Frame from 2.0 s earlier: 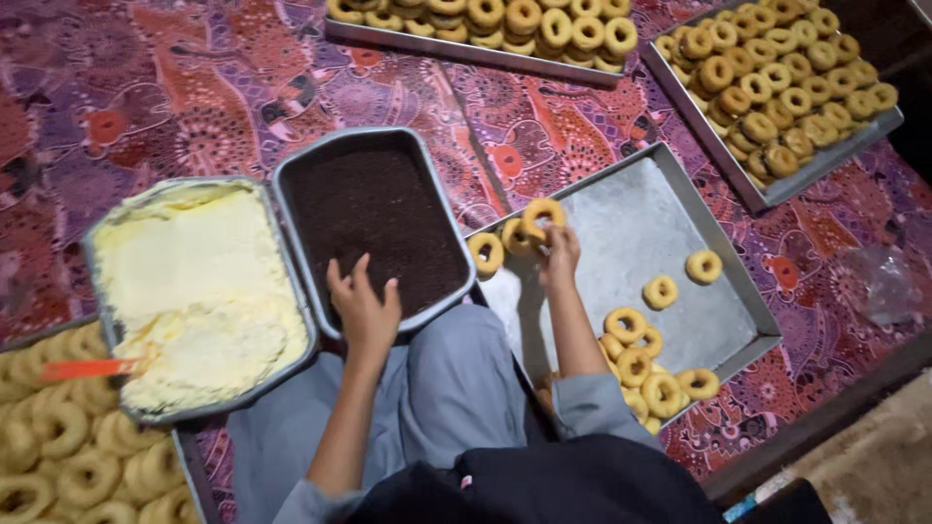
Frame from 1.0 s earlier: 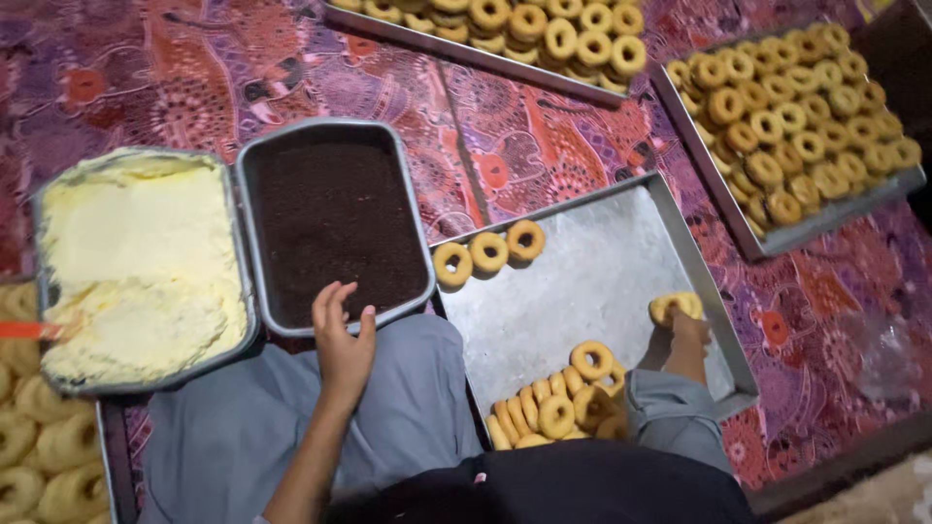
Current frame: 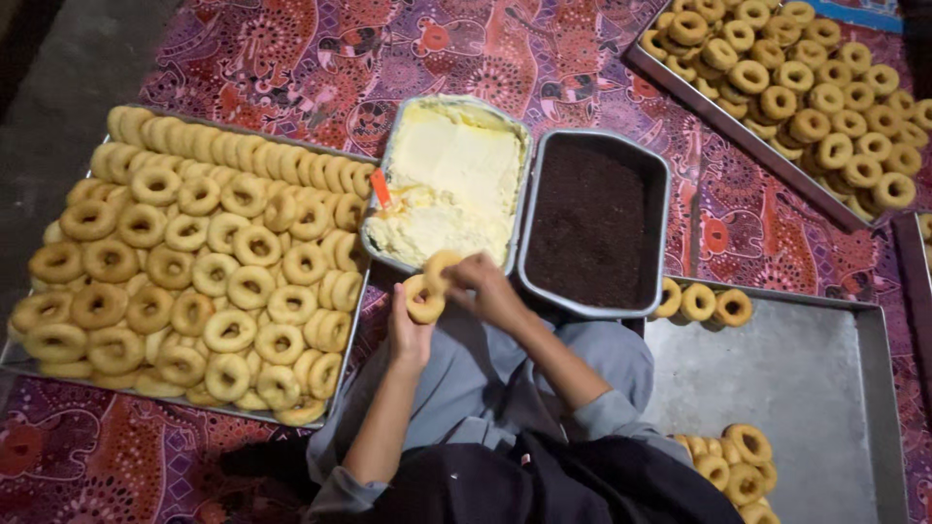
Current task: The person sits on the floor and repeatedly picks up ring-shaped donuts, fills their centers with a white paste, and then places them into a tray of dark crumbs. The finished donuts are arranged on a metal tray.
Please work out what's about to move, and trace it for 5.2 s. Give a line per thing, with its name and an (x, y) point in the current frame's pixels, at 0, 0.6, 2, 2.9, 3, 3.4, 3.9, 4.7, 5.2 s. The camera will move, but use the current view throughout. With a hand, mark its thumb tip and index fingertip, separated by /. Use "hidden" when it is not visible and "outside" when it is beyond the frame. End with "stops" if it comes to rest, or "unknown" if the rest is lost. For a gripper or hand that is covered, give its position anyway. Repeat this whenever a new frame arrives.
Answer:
ring donut: (443, 269) (419, 284) (570, 233) (778, 347) (782, 346) (764, 308) stops
ring donut: (422, 300) (449, 241) (615, 260) hidden hidden hidden hidden hidden hidden
ring donut: hidden hidden hidden hidden hidden hidden (781, 462) (512, 303) (427, 253)
ring donut: hidden hidden hidden hidden hidden hidden hidden (486, 303) (398, 298)
left hand: (395, 289)/(415, 282) (389, 281)/(411, 269) (579, 234)/(573, 222) (585, 268)/(581, 247) (571, 267)/(568, 249) (555, 283)/(553, 264) (549, 309)/(551, 292) (496, 312)/(476, 295) (372, 278)/(405, 277)
right hand: (453, 289)/(448, 271) (446, 264)/(442, 250) (633, 271)/(628, 259) (800, 347)/(797, 345) (806, 344)/(801, 345) (807, 362)/(817, 363) (777, 450)/(788, 459) (518, 329)/(520, 308) (432, 276)/(439, 268)

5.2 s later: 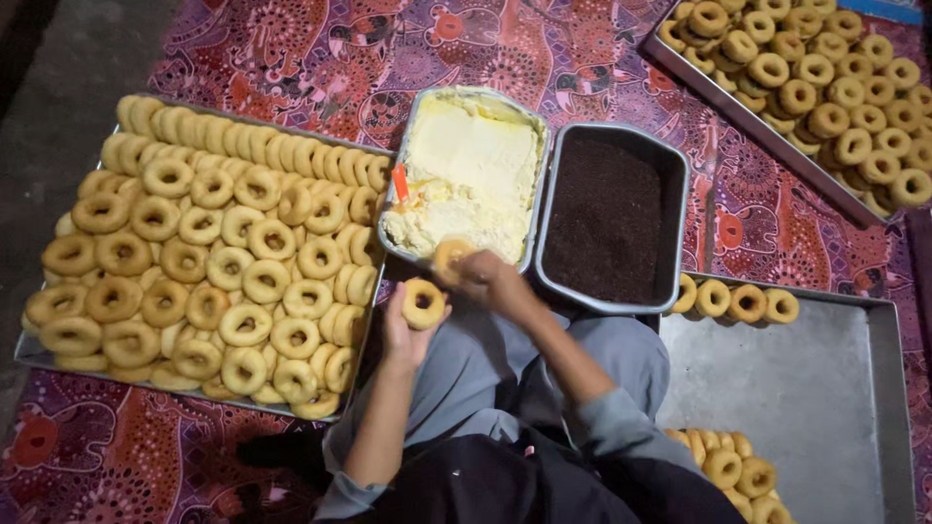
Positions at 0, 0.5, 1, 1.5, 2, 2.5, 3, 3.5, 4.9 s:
ring donut: (454, 259) (426, 287) (430, 291) (519, 263) (585, 232) (680, 280) (674, 332) stops
ring donut: (422, 303) (476, 235) (441, 274) (555, 261) (636, 252) (658, 279) hidden hidden hidden
ring donut: hidden hidden hidden hidden hidden hidden hidden (775, 486) (444, 297)
left hand: (396, 283)/(429, 281) (396, 283)/(421, 272) (408, 279)/(432, 263) (499, 255)/(519, 243) (576, 224)/(582, 223) (617, 261)/(604, 239) (562, 297)/(556, 268) (550, 339)/(545, 312) (391, 290)/(419, 275)
right hand: (459, 281)/(466, 273) (464, 270)/(460, 254) (462, 286)/(456, 267) (559, 279)/(564, 263) (643, 261)/(643, 247) (680, 293)/(683, 283) (698, 337)/(705, 337) (773, 483)/(806, 463) (448, 287)/(451, 273)

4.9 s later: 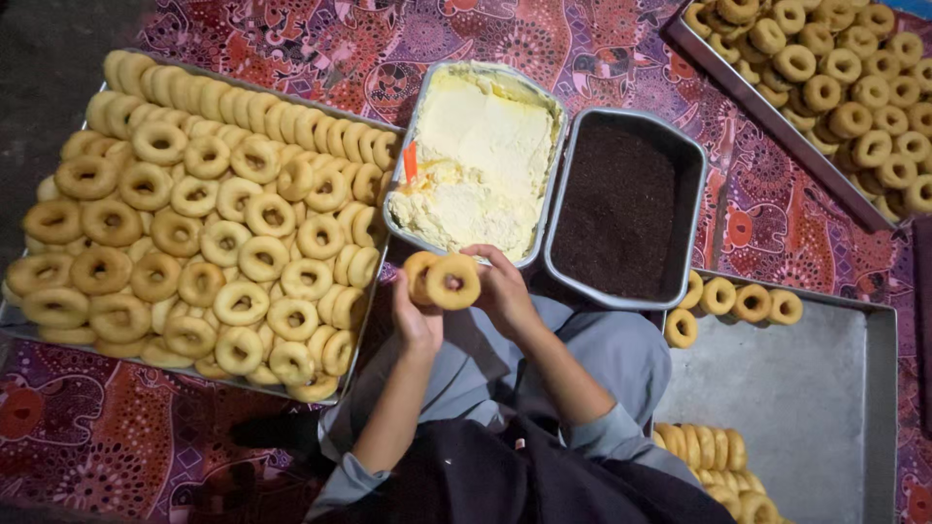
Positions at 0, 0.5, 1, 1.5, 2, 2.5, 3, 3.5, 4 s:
ring donut: (453, 281) (465, 240) (432, 270) (431, 278) (473, 260) (587, 224) (609, 234) (705, 333) (699, 316)
ring donut: (422, 277) (428, 276) (483, 221) (442, 263) (521, 243) (623, 249) (611, 250) hidden hidden
left hand: (396, 272)/(425, 257) (402, 278)/(421, 260) (404, 272)/(425, 256) (413, 268)/(435, 254) (458, 259)/(474, 241) (601, 230)/(597, 219) (598, 237)/(612, 230) (611, 266)/(607, 251) (767, 298)/(783, 244)
right hand: (458, 272)/(461, 256) (475, 261)/(466, 244) (471, 259)/(471, 246) (463, 277)/(454, 262) (519, 273)/(518, 255) (644, 260)/(640, 251) (648, 252)/(670, 235) (726, 339)/(728, 346) (717, 421)/(733, 420)

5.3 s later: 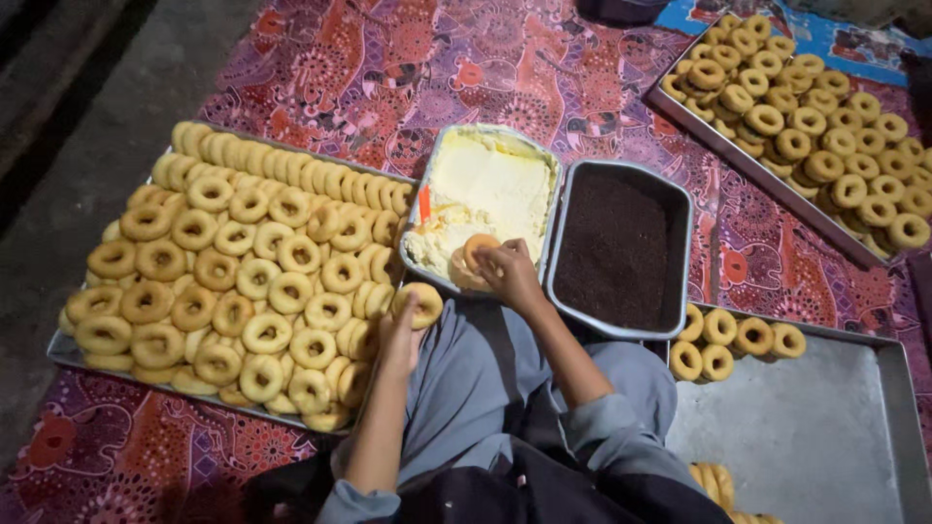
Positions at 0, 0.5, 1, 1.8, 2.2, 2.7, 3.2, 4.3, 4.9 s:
ring donut: (482, 253) (433, 290) (439, 293) (602, 270) (617, 271) hidden hidden hidden hidden
ring donut: (418, 304) (482, 252) (476, 265) (636, 294) (628, 261) (778, 375) (743, 371) stops
ring donut: hidden hidden hidden hidden hidden hidden hidden (571, 298) (476, 250)
ring donut: hidden hidden hidden hidden hidden hidden hidden (509, 306) (424, 314)
left hand: (410, 295)/(416, 292) (407, 287)/(426, 271) (410, 290)/(433, 274) (611, 273)/(605, 258) (589, 260)/(607, 260) (631, 291)/(622, 265) (635, 299)/(634, 278) (481, 298)/(517, 294) (405, 299)/(425, 296)
right hand: (480, 261)/(479, 248) (475, 276)/(472, 255) (479, 281)/(475, 263) (650, 301)/(646, 292) (648, 279)/(663, 262) (782, 375)/(788, 382) (737, 402)/(778, 400) (554, 321)/(568, 286) (482, 262)/(476, 250)

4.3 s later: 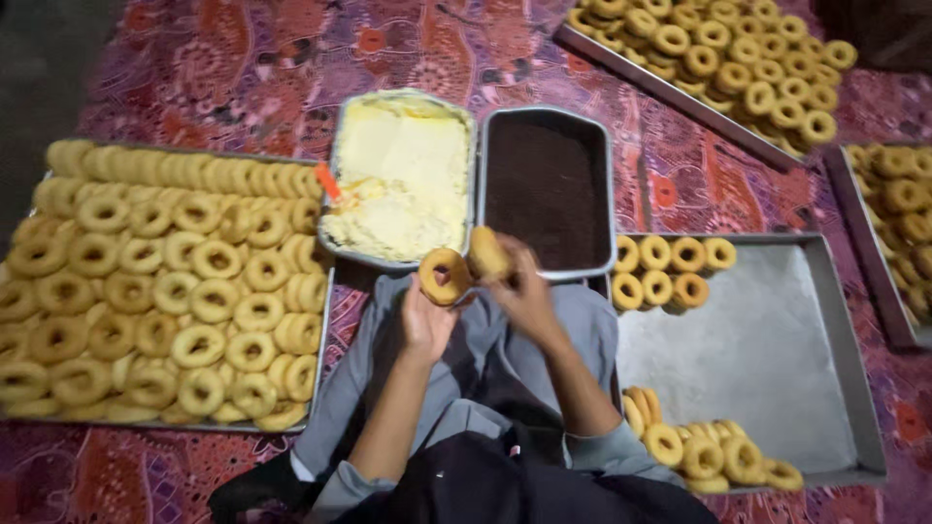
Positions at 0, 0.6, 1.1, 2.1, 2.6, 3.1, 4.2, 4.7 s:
ring donut: (489, 255) (414, 231) (386, 285) (512, 216) (540, 224) (748, 279) (748, 254) (748, 254)
ring donut: (443, 275) (369, 301) (405, 235) (561, 231) (545, 230) (748, 282) hidden hidden
ring donut: hidden hidden hidden hidden hidden hidden (657, 403) (546, 317)
left hand: (413, 273)/(449, 263) (346, 290)/(368, 283) (346, 280)/(373, 264) (521, 228)/(515, 212) (527, 220)/(541, 212) (531, 246)/(521, 225) (525, 309)/(518, 286) (514, 300)/(520, 286)
right hand: (482, 281)/(490, 244) (412, 238)/(404, 227) (406, 247)/(399, 235) (573, 234)/(568, 225) (574, 218)/(591, 197) (771, 279)/(772, 278) (645, 408)/(656, 381) (540, 332)/(555, 296)

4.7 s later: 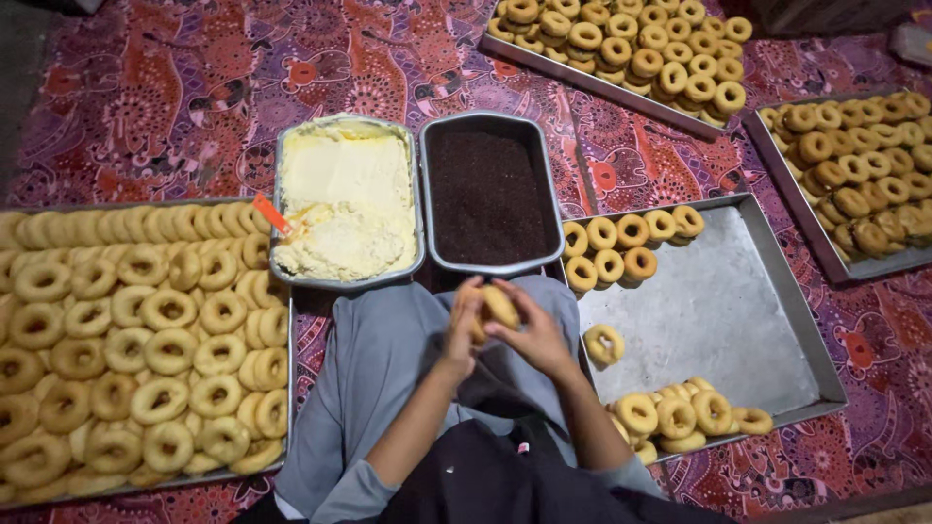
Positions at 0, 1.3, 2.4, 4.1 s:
ring donut: (499, 306) (351, 238) (395, 257) hidden
ring donut: (478, 322) (319, 302) (462, 216) (716, 218)
left hand: (469, 295)/(474, 281) (291, 296)/(311, 293) (373, 256)/(389, 245) (406, 276)/(409, 272)
right hand: (495, 320)/(505, 284) (354, 259)/(342, 246) (458, 224)/(464, 214) (650, 302)/(652, 297)

